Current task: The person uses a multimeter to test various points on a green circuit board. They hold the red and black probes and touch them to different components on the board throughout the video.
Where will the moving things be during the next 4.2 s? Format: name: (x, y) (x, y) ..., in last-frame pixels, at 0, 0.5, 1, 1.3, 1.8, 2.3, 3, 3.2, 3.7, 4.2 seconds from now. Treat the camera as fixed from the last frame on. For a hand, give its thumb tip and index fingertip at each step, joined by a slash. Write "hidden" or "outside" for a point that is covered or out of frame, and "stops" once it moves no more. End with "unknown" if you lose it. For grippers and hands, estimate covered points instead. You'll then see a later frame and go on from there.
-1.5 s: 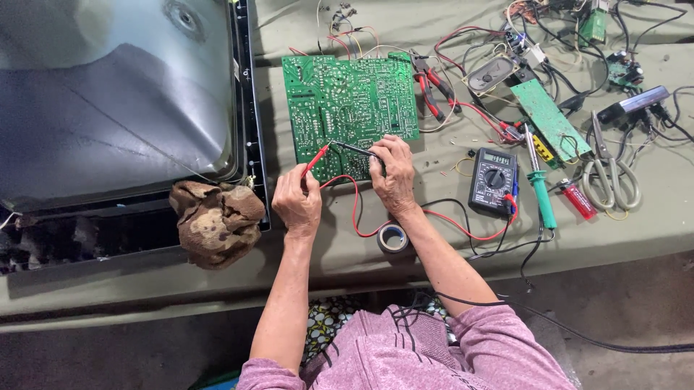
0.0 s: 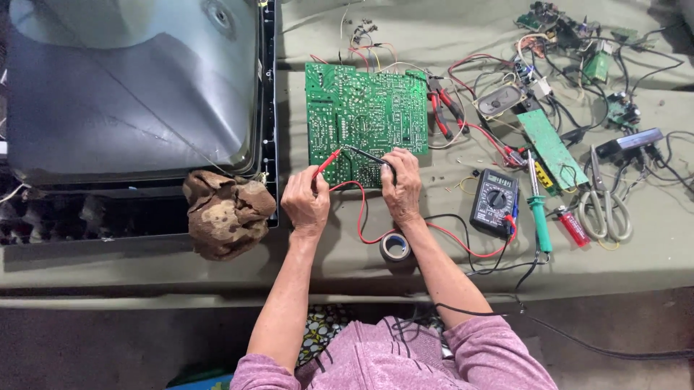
red multimeter probe: (326, 164) (325, 164) (323, 166) (319, 166) (327, 156) (323, 148) (330, 152) stops
left hand: (319, 174)/(319, 168) (318, 174)/(318, 169) (315, 177)/(314, 172) (313, 176)/(311, 170) (320, 169)/(317, 162) (316, 160)/(315, 153) (321, 163)/(320, 157) stops

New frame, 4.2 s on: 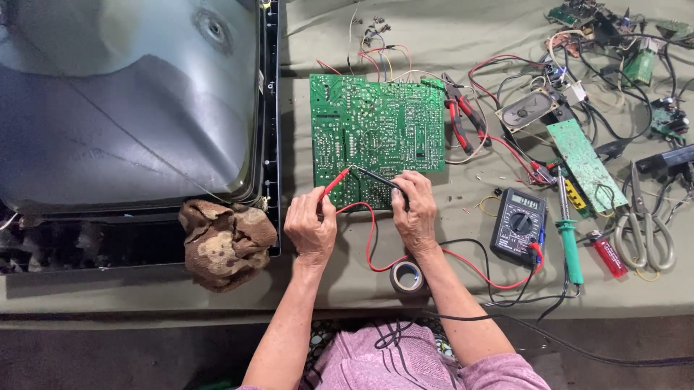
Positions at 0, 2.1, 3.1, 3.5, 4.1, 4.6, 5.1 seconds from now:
right hand: (395, 188)/(392, 183) (397, 189)/(394, 185) (398, 189)/(394, 183) (409, 186)/(402, 181) stops

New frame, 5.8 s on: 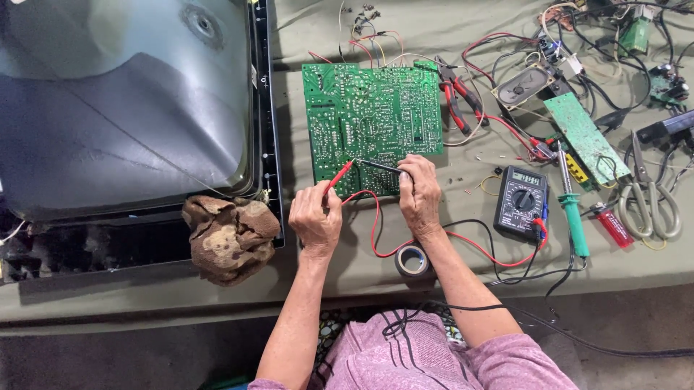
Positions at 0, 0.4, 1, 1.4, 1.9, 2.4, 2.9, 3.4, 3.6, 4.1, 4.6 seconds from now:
red multimeter probe: (338, 177) (343, 177) (342, 178) (343, 178) (343, 178) (343, 178) (342, 179) (337, 174) (327, 170) (325, 171) (324, 107)
black multimeter probe: (386, 168) (397, 161) (394, 176) (393, 176) (392, 175) (392, 176) (391, 176) (393, 172) (402, 167) (410, 111) (399, 81)
left hand: (330, 189)/(329, 184) (334, 188)/(333, 182) (333, 190)/(332, 184) (334, 190)/(333, 183) (333, 190)/(333, 184) (332, 191)/(332, 186) (332, 191)/(332, 187) (327, 188)/(326, 182) (318, 187)/(318, 179) (314, 188)/(313, 179) (316, 123)/(315, 113)
right hand: (406, 171)/(399, 171) (418, 169)/(410, 165) (407, 183)/(401, 176) (406, 183)/(400, 176) (406, 183)/(401, 175) (406, 183)/(400, 176) (406, 184)/(399, 176) (409, 182)/(402, 174) (425, 177)/(415, 170) (430, 125)/(422, 114) (425, 88)/(415, 74)

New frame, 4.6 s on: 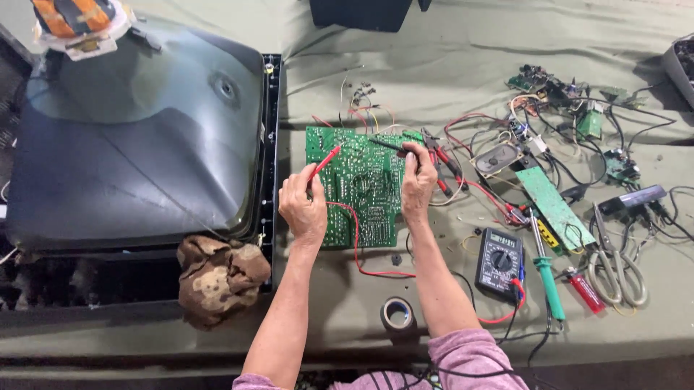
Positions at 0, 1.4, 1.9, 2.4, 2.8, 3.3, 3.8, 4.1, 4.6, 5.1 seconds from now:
red multimeter probe: (324, 163) (328, 159) (330, 142) (339, 150) (341, 153) stops
left hand: (316, 175)/(316, 167) (318, 174)/(319, 163) (317, 153)/(324, 144) (327, 166)/(335, 155) stops
right hand: (412, 153)/(403, 142) (400, 162)/(394, 151) (403, 161)/(398, 148) (398, 162)/(393, 150) stops

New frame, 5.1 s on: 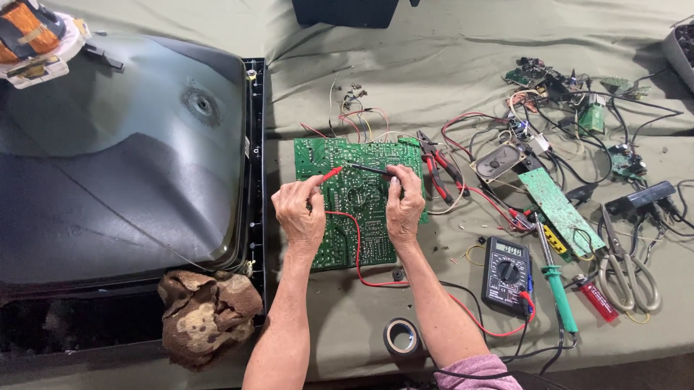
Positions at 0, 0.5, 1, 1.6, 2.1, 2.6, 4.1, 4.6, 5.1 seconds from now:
red multimeter probe: (329, 175) (324, 176) (324, 176) (327, 178) (328, 178) (331, 180) (327, 190) stops
left hand: (313, 190)/(324, 180) (309, 190)/(320, 180) (308, 189)/(320, 179) (311, 190)/(322, 182) (311, 191)/(323, 183) (314, 192)/(325, 184) (311, 208)/(318, 193) (315, 209)/(322, 193) (311, 209)/(316, 193)

